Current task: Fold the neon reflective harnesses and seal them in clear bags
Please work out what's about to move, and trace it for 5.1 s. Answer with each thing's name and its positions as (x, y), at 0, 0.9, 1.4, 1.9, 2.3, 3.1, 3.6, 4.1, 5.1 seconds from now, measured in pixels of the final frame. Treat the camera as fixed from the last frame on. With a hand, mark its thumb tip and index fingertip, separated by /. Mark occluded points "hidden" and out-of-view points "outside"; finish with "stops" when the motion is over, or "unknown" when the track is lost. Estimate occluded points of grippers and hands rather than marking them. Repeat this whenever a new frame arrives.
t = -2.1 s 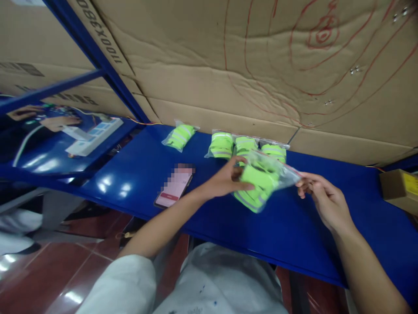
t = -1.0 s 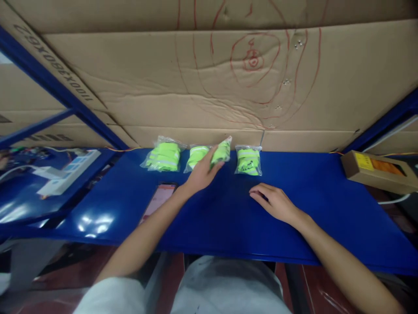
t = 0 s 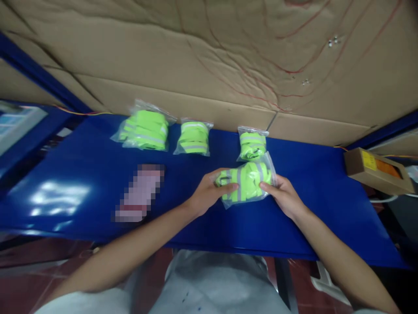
bagged neon harness: (194, 138) (194, 138) (192, 126) (193, 146) (192, 141) stops
bagged neon harness: (247, 181) (232, 146) (230, 152) (229, 147) (221, 142) stops
clear zip bag: (252, 144) (252, 144) (252, 144) (280, 137) (251, 166) (250, 178) (251, 183) (246, 182) (250, 182)
neon reflective harness with black buckle: (252, 146) (252, 146) (252, 146) (280, 138) (251, 166) (244, 175) (246, 176) (240, 176) (244, 179)
left hand: (241, 186)/(236, 174) (223, 159)/(226, 154) (191, 144)/(194, 119) (226, 168)/(241, 157) (248, 159)/(246, 148) (260, 203)/(254, 198) (262, 200)/(254, 204) (258, 200)/(253, 204) (167, 191)/(163, 182)
right hand: (260, 183)/(257, 179) (272, 170)/(263, 168) (261, 174)/(261, 157) (290, 142)/(283, 141) (260, 196)/(261, 173) (261, 192)/(267, 193) (263, 201)/(268, 200) (258, 197)/(259, 195) (264, 180)/(267, 186)

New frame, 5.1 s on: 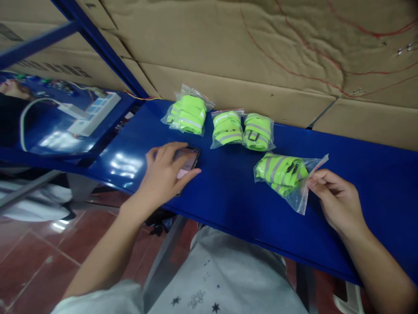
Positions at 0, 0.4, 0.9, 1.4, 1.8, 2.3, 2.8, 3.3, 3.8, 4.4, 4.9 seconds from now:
clear zip bag: (289, 178) (280, 175) (275, 174) (284, 175) (292, 186) (288, 180) (276, 181) (275, 163) (325, 150) (317, 145) (317, 145)
neon reflective harness with black buckle: (281, 174) (275, 169) (271, 167) (277, 169) (280, 181) (279, 177) (274, 179) (325, 164) outside (307, 182) (276, 182)
left hand: (202, 172)/(199, 163) (311, 213)/(287, 198) (285, 199)/(280, 202) (287, 192)/(283, 191) (278, 198)/(298, 165) (277, 191)/(295, 162) (276, 195)/(304, 174) (273, 177)/(276, 147) (323, 163)/(324, 142) (292, 189)/(308, 160) (272, 165)/(273, 166)
right hand: (306, 179)/(307, 186) (292, 190)/(294, 193) (288, 193)/(294, 199) (302, 179)/(307, 177) (301, 181)/(304, 170) (290, 187)/(294, 177) (278, 195)/(279, 182) (348, 158)/(338, 161) outside/(407, 150) (325, 172)/(305, 165) (315, 197)/(305, 188)

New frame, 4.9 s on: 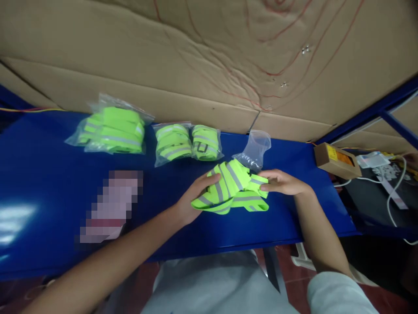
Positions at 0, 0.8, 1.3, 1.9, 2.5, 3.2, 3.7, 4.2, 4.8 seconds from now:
neon reflective harness with black buckle: (230, 187) (232, 194) (236, 216) (231, 220) (232, 222) (229, 228) (229, 229) (232, 230) (235, 235)
left hand: (223, 173)/(225, 173) (233, 196)/(218, 153) (226, 193)/(231, 176) (226, 176)/(224, 177) (221, 194)/(231, 166) (228, 184)/(226, 182) (225, 180)/(225, 180) (225, 185)/(226, 181) (229, 201)/(228, 184)
right hand: (261, 190)/(253, 185) (248, 174)/(244, 167) (253, 171)/(238, 175) (236, 197)/(232, 174) (248, 178)/(239, 173) (239, 188)/(243, 190) (238, 189)/(240, 167) (237, 193)/(235, 179) (241, 187)/(243, 185)

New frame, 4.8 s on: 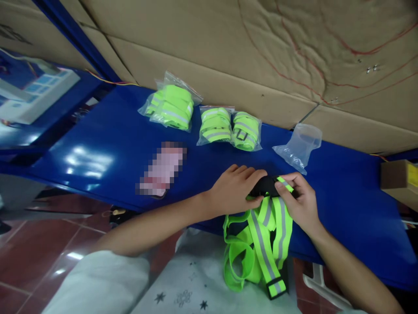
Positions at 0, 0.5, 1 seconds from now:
left hand: (259, 195)/(263, 178) (259, 190)/(254, 182) (258, 192)/(252, 186)
right hand: (276, 185)/(278, 184) (272, 186)/(273, 182) (261, 200)/(262, 177)

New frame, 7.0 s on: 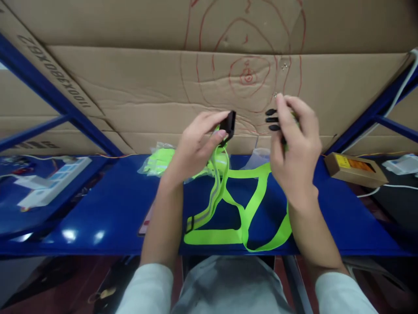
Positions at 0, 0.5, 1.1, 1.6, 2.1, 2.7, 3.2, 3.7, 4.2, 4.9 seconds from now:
neon reflective harness with black buckle: (238, 201) (230, 192) (227, 194) (226, 194) (225, 194) (229, 193) (228, 203) (241, 178) (250, 171) (245, 174)
left hand: (226, 133)/(233, 114) (236, 137)/(240, 120) (230, 143)/(237, 132) (231, 146)/(239, 133) (235, 148)/(239, 128) (244, 149)/(243, 125) (247, 156)/(253, 141) unknown
right hand: (282, 130)/(274, 93) (264, 134)/(250, 106) (245, 142)/(233, 114) (240, 148)/(227, 118) (241, 155)/(237, 119) (251, 144)/(250, 156) (250, 171)/(249, 170) (262, 121)/(245, 129) (273, 111)/(257, 112) unknown

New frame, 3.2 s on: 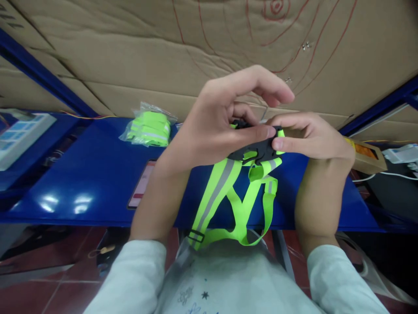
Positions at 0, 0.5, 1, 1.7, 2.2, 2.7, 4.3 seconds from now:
neon reflective harness with black buckle: (238, 185) (256, 155) (266, 148) (259, 151) (257, 149) (264, 151) (253, 150)
right hand: (271, 148)/(266, 146) (310, 68)/(273, 84) (327, 54)/(297, 57) unknown

